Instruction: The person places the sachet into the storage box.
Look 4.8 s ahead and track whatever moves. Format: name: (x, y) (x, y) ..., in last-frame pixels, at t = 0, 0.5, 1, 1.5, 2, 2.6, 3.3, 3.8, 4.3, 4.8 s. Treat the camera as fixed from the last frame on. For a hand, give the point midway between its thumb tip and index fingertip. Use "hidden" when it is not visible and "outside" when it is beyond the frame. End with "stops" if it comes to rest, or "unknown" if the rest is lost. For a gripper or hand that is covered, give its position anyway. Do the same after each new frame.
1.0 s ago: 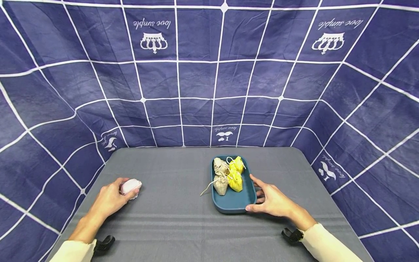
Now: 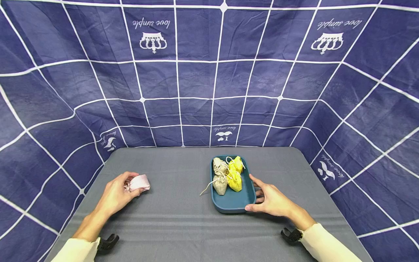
pink drawstring sachet: (139, 183) (149, 179) (161, 177) (176, 178) (190, 178) (202, 180) (215, 185) (226, 188) (234, 191) (234, 194)
left hand: (136, 185) (145, 181) (156, 179) (172, 179) (188, 179) (204, 182) (216, 187) (228, 190) (235, 193) (236, 194)

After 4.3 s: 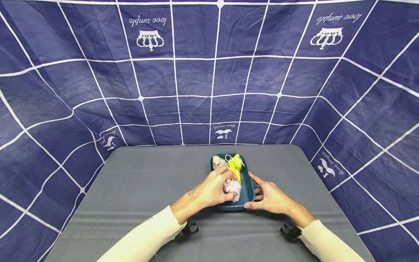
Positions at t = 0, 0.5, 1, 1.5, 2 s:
left hand: (234, 191) (234, 192) (236, 191) (230, 187) (217, 182)

